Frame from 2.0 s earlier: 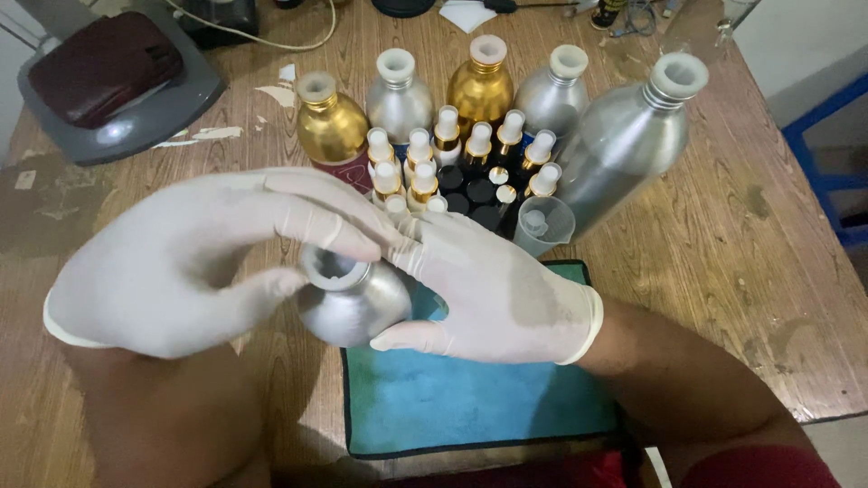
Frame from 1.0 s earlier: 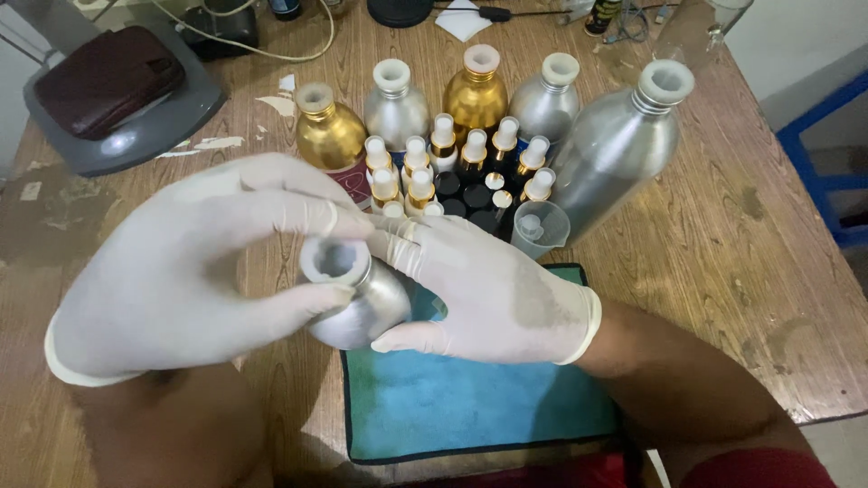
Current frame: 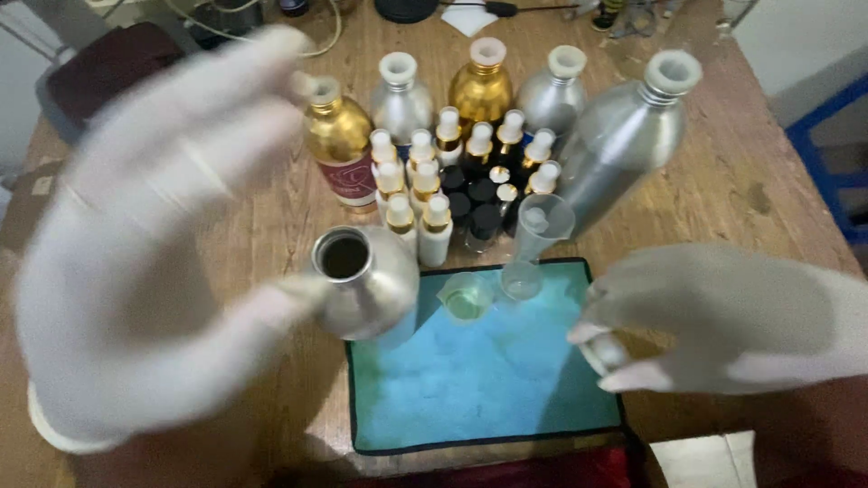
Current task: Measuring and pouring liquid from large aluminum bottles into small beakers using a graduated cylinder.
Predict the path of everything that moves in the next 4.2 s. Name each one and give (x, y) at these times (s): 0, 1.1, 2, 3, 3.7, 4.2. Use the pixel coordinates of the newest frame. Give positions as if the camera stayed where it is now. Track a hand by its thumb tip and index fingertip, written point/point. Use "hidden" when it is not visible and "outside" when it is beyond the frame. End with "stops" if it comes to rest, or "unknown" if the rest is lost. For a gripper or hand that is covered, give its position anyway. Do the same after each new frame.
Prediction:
large aluminum bottle: (370, 287) (356, 295) (357, 298) (396, 319) (406, 320) (407, 317)
white plastic bottle cap: (602, 352) (539, 331) (539, 331) (539, 331) hidden hidden
small clear graduated cylinder: (521, 281) (521, 287) (520, 290) (524, 289) (528, 303) (525, 307)
left hand: (343, 297)/(304, 143) (352, 389)/(362, 226) (375, 368)/(357, 237) (418, 393)/(397, 250) (416, 389)/(403, 257) (417, 381)/(409, 251)
right hand: (605, 383)/(577, 342) (522, 334)/(515, 280) (507, 314)/(501, 282) (512, 307)/(507, 281) (502, 319)/(500, 292) (504, 327)/(496, 296)

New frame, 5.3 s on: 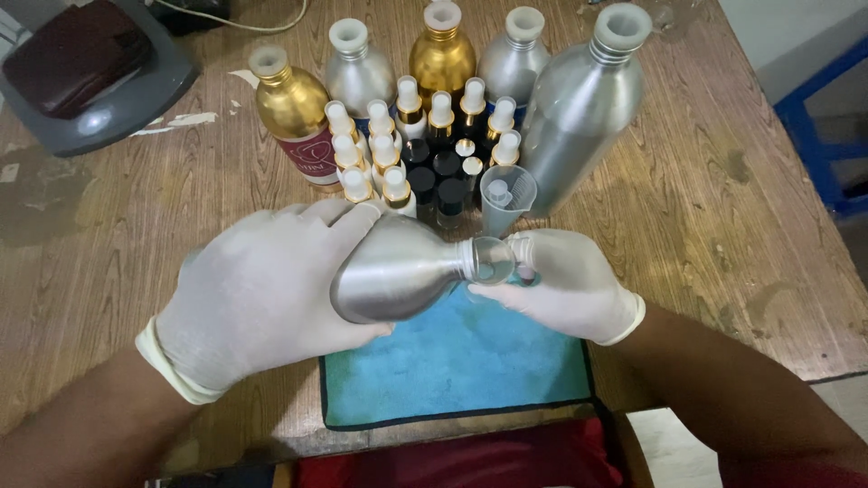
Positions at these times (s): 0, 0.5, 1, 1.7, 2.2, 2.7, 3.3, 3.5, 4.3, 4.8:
small clear graduated cylinder: (494, 262) (495, 261) (494, 260) (495, 261) (495, 260) (496, 260) (495, 261) (496, 262) (498, 259) (474, 265)
left hand: (385, 331)/(374, 218) (386, 329)/(373, 224) (389, 327)/(375, 224) (389, 328)/(378, 221) (391, 326)/(377, 217) (394, 325)/(382, 218) (391, 325)/(382, 215) (392, 326)/(380, 216) (413, 335)/(382, 202) (400, 334)/(350, 200)
right hand: (477, 293)/(472, 259) (477, 295)/(473, 261) (476, 294)/(473, 263) (478, 296)/(478, 266) (476, 295)/(481, 265) (476, 295)/(484, 267) (476, 295)/(482, 269) (476, 296)/(486, 271) (475, 289)/(478, 263) (477, 284)/(480, 252)

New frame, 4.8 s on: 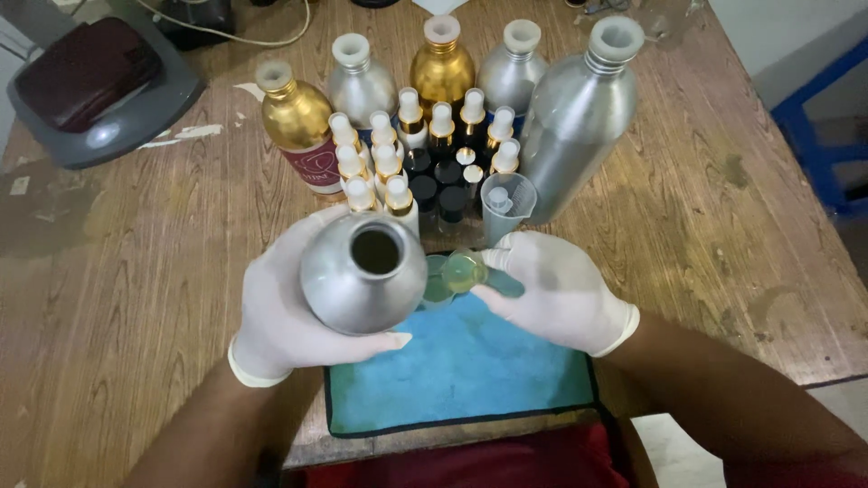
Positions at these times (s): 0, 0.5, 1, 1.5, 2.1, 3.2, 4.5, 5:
large aluminum bottle: (364, 277) (352, 280) (342, 288) (344, 295) (342, 295) (337, 292) (325, 317) (329, 313)
white plastic bottle cap: hidden hidden hidden hidden hidden (525, 312) (299, 283) (300, 271)
small clear graduated cylinder: (472, 274) (455, 275) (452, 273) (483, 276) (486, 281) (475, 278) hidden hidden
left hand: (400, 342)/(351, 212) (384, 346)/(359, 226) (368, 360)/(333, 229) (372, 367)/(343, 231) (373, 369)/(341, 232) (370, 362)/(339, 233) (365, 370)/(350, 253) (365, 373)/(354, 253)
right hand: (475, 293)/(478, 261) (472, 297)/(467, 260) (468, 296)/(463, 257) (475, 292)/(471, 268) (476, 298)/(470, 275) (530, 332)/(506, 317) (327, 288)/(274, 274) (309, 300)/(264, 250)

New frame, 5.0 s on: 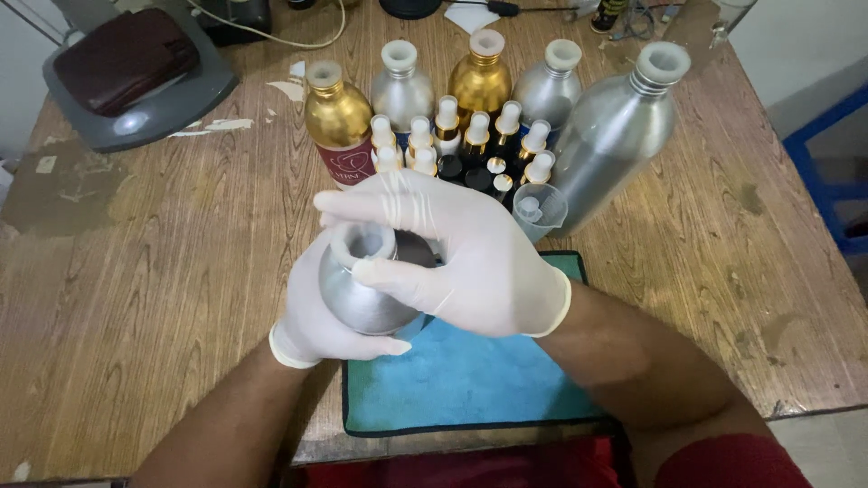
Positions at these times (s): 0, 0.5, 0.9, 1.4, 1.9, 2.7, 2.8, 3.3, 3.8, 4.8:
right hand: (368, 271)/(332, 219) (375, 252)/(338, 192) (363, 250)/(334, 175) (371, 245)/(337, 165) (359, 274)/(337, 182) (377, 262)/(343, 162) (364, 274)/(338, 167) (365, 291)/(346, 159) (374, 266)/(345, 187) (361, 276)/(381, 254)

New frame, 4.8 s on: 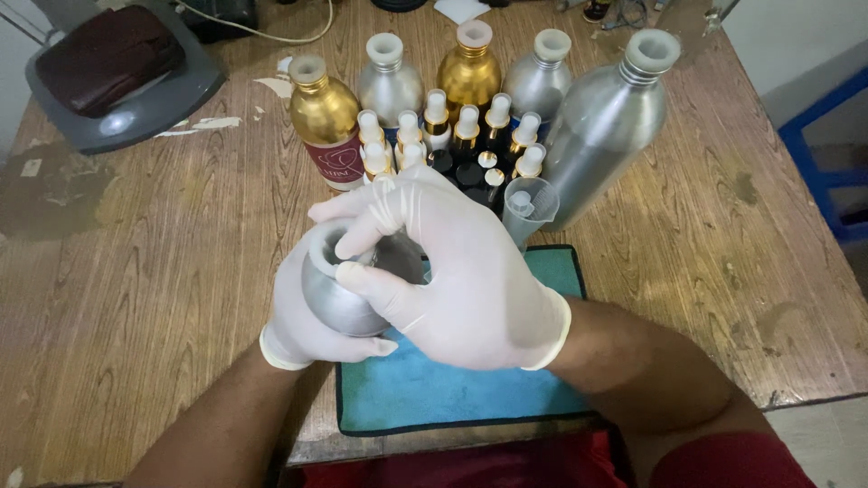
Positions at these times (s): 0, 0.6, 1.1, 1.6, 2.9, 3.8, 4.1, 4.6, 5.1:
large aluminum bottle: (350, 294) (351, 298) (361, 286) (276, 205) (302, 174) (309, 167) stops
white plastic bottle cap: (339, 248) (342, 252) (347, 253) (217, 131) (255, 94) stops
large aluminum bottle: (604, 129) (604, 129) (604, 129) (604, 129) (607, 133) (684, 289) (667, 289) (649, 284) (645, 285)
left hand: (385, 352)/(371, 237) (387, 353)/(377, 234) (384, 355)/(358, 224) (322, 243)/(253, 158) (335, 200)/(251, 134) (679, 272)/(768, 233) (666, 249)/(726, 257) (666, 235)/(725, 229) (685, 263)/(748, 226)
right hand: (343, 280)/(362, 256) (347, 283)/(355, 246) (564, 175)/(520, 108) (732, 101)/(769, 21) (581, 172)/(634, 109) (636, 248)/(644, 199) (625, 331)/(610, 211) (614, 322)/(611, 202) (609, 316)/(615, 202)

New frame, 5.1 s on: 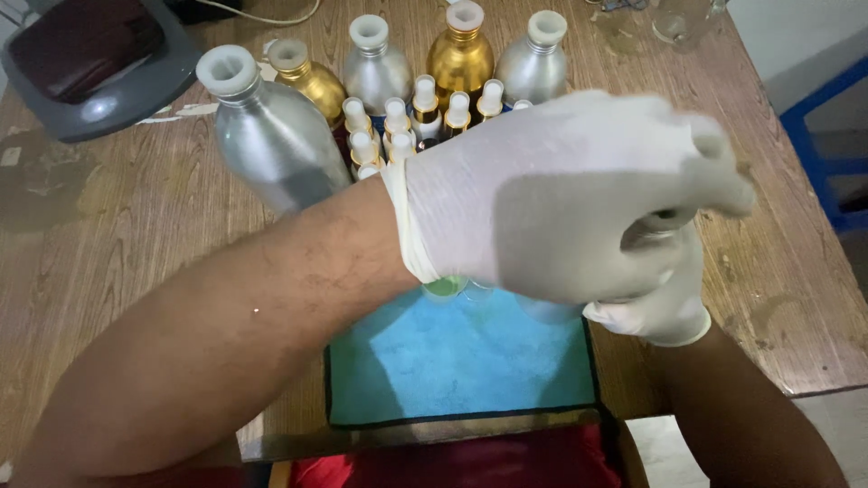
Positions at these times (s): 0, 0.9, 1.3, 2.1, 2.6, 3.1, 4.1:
large aluminum bottle: (628, 271) (632, 276) (633, 278) (658, 264) (639, 277) (650, 262) (586, 254)
left hand: (667, 248)/(731, 210) (725, 255)/(749, 164) (701, 226)/(708, 159) (660, 226)/(733, 167) (694, 225)/(702, 169) (591, 290)/(648, 268) (407, 293)/(401, 268)
right hand: (596, 304)/(603, 189) (588, 305)/(618, 188) (588, 303)/(618, 206) (574, 301)/(600, 180) (590, 307)/(596, 211) (595, 319)/(621, 167) (575, 323)/(610, 184)

